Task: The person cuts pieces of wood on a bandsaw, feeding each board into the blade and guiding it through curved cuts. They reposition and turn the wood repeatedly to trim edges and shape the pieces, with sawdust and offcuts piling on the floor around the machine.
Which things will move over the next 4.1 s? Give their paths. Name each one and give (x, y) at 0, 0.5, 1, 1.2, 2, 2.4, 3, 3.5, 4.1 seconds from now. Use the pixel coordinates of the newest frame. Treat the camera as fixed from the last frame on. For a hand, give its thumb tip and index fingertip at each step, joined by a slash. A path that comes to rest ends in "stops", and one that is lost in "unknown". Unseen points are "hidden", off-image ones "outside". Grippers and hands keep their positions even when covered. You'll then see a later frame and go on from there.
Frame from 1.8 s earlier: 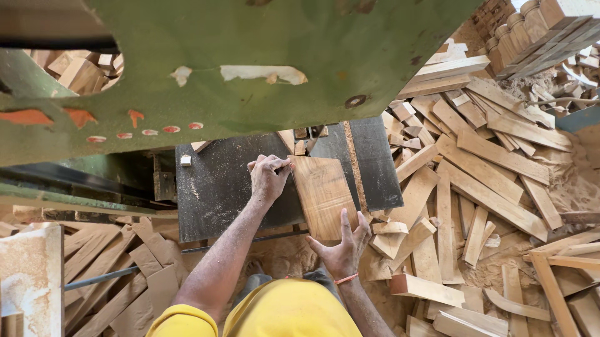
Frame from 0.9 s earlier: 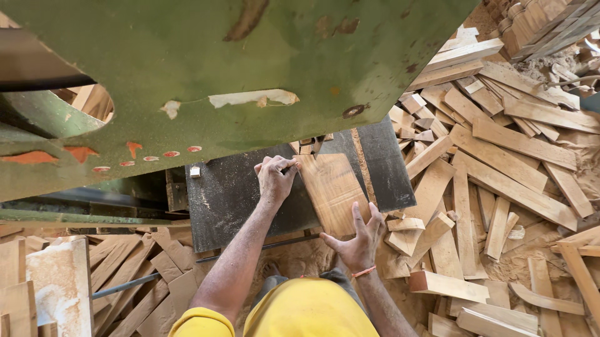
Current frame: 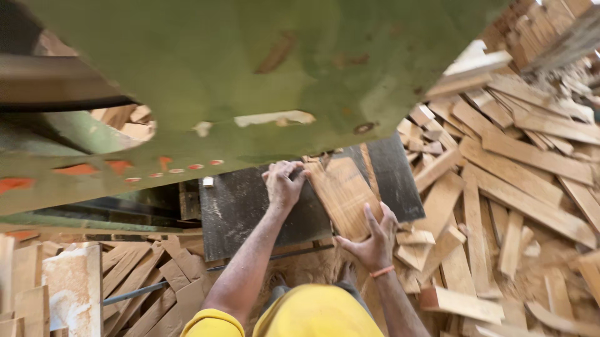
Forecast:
wooden board with curved notched edge: (344, 197) (345, 189) (345, 187) (344, 183) (342, 174) (340, 175) (343, 183) (340, 177) (345, 173)
left hand: (308, 173)/(301, 166) (307, 170)/(298, 161) (306, 171)/(298, 163) (306, 168)/(297, 161) (299, 164)/(290, 160) (297, 168)/(288, 164) (302, 171)/(294, 164) (301, 165)/(293, 159) (304, 162)/(295, 157)
right hand: (338, 241)/(366, 204) (344, 232)/(366, 195) (349, 228)/(367, 191) (350, 223)/(366, 186) (352, 211)/(360, 171) (352, 212)/(357, 173) (348, 226)/(362, 189) (349, 216)/(361, 180) (354, 210)/(363, 173)

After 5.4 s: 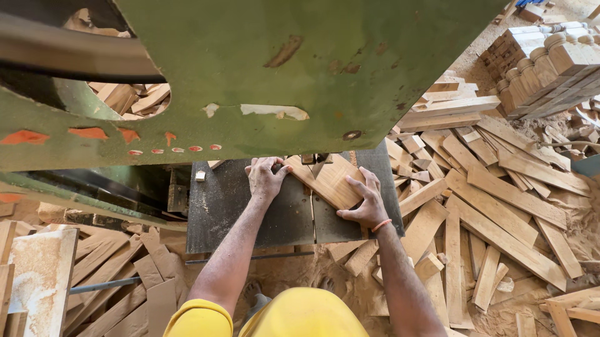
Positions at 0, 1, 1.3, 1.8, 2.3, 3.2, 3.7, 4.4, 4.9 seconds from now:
wooden board with curved notched edge: (333, 183) (340, 178) (337, 203) (333, 194) (332, 193) (331, 190) (331, 187) stops
left hand: (291, 168)/(282, 164) (280, 155)/(270, 158) (308, 233)/(299, 217) (309, 218)/(304, 203) (308, 215)/(303, 202) (306, 213)/(302, 201) (306, 208)/(303, 199) (310, 204)/(306, 196) (310, 205)/(306, 197)
right hand: (340, 215)/(346, 180) (332, 208)/(349, 178) (326, 242)/(349, 215) (322, 231)/(343, 207) (321, 230)/(341, 206) (322, 229)/(339, 207) (323, 223)/(339, 202) (326, 215)/(341, 194) (331, 215)/(342, 196)

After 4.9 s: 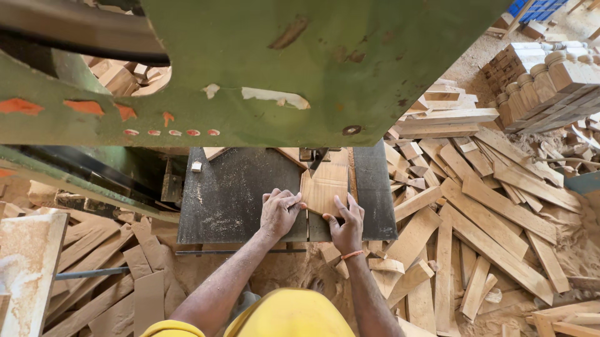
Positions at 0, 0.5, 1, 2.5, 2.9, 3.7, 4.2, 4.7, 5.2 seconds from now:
wooden board with curved notched edge: (325, 185) (325, 189) (316, 214) (313, 196) (314, 196) (306, 222) (306, 218) stops
left hand: (305, 204)/(301, 196) (302, 210)/(299, 203) (289, 231)/(272, 210) (285, 216)/(279, 194) (284, 217)/(278, 196) (280, 213)/(276, 196) (279, 205)/(277, 190) stops
right hand: (324, 216)/(337, 197) (319, 224)/(331, 205) (341, 217)/(360, 199) (332, 220)/(349, 204) (331, 224)/(347, 207) (306, 261)/(339, 231) (303, 256)/(336, 227) stops

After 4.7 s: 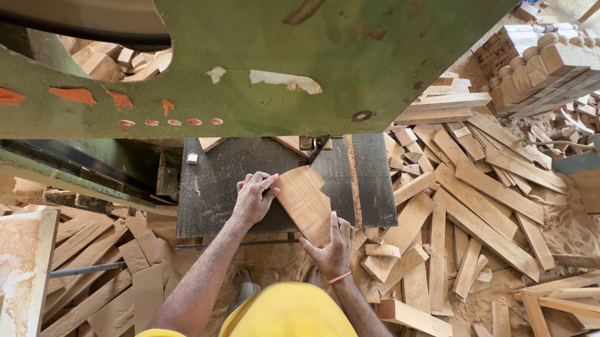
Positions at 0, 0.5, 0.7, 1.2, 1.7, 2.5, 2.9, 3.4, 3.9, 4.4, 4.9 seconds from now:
wooden board with curved notched edge: (307, 203) (305, 204) (303, 202) (296, 200) (296, 202) (298, 201) (299, 198) (295, 195) stops
left hand: (279, 190)/(276, 176) (278, 194)/(277, 179) (276, 194)/(274, 178) (271, 188)/(271, 172) (271, 186)/(272, 172) (272, 188)/(272, 173) (273, 186)/(272, 169) (271, 179)/(271, 164) stops
right hand: (301, 241)/(335, 212) (303, 242)/(335, 213) (302, 240)/(334, 211) (292, 238)/(327, 213) (288, 240)/(325, 215) (293, 240)/(327, 214) (292, 237)/(327, 212) (286, 232)/(322, 209) stops

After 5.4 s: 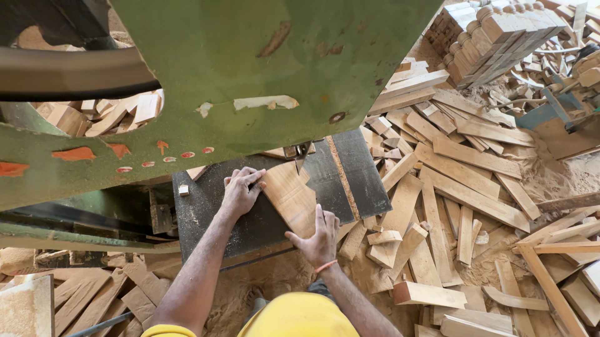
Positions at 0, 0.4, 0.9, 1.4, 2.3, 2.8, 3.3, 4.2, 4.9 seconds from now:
wooden board with curved notched edge: (291, 198) (289, 196) (289, 196) (290, 195) (289, 195) (288, 194) (287, 193) (286, 188) (287, 186)
left hand: (265, 185)/(264, 171) (264, 180)/(264, 167) (264, 179)/(265, 166) (265, 176)/(266, 164) (265, 179)/(264, 167) (264, 177)/(263, 165) (263, 173)/(264, 161) (263, 163)/(265, 153) (264, 163)/(266, 153)
right hand: (287, 235)/(321, 204) (284, 235)/(319, 203) (283, 237)/(318, 204) (286, 235)/(318, 203) (289, 234)/(319, 201) (286, 233)/(317, 200) (280, 232)/(315, 200) (274, 226)/(308, 199) (275, 224)/(311, 196)

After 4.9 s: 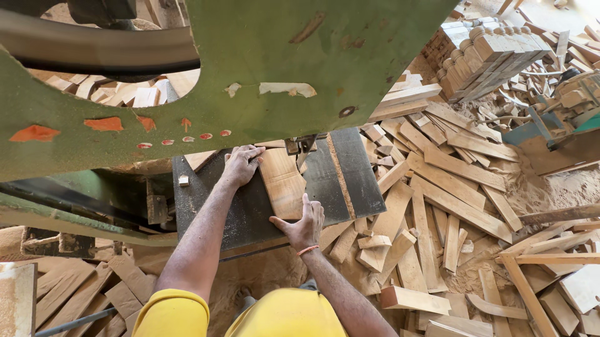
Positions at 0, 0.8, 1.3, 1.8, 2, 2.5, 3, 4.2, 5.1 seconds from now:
wooden board with curved notched edge: (283, 183) (288, 234) (322, 281) outside outside hidden hidden hidden hidden
wooden board with rounded end: (198, 159) (198, 159) (198, 159) (198, 159) (198, 159) (198, 159) (198, 159) (199, 202) (279, 213)
left hand: (262, 160)/(263, 150) (258, 224)/(255, 209) (287, 275)/(288, 258) unknown
right hand: (270, 220)/(306, 195) (305, 264)/(318, 247) (345, 311)/(351, 296) outside outside outside (342, 289)/(343, 285) (286, 258)/(282, 247) (314, 247)/(311, 226)

